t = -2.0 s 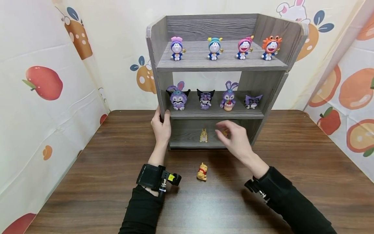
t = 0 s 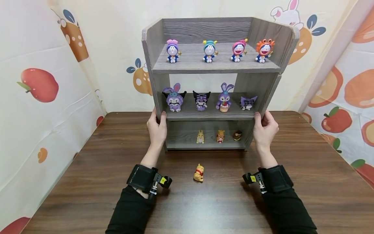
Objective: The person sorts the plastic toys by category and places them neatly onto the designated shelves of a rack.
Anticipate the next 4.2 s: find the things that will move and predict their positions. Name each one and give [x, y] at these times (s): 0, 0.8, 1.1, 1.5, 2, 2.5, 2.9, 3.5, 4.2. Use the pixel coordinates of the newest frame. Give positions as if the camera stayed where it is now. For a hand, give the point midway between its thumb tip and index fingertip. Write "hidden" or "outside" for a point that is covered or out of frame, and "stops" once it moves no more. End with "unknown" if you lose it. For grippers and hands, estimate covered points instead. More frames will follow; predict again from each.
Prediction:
yellow Winnie the Pooh figurine with red shirt: [199, 173] [199, 173] [199, 173] [199, 173] [200, 173] [199, 173] [197, 168] [185, 146] [180, 138]
left hand: [162, 108] [165, 133] [173, 142] [194, 161] [201, 171] [202, 171] [200, 167] [187, 144] [182, 136]

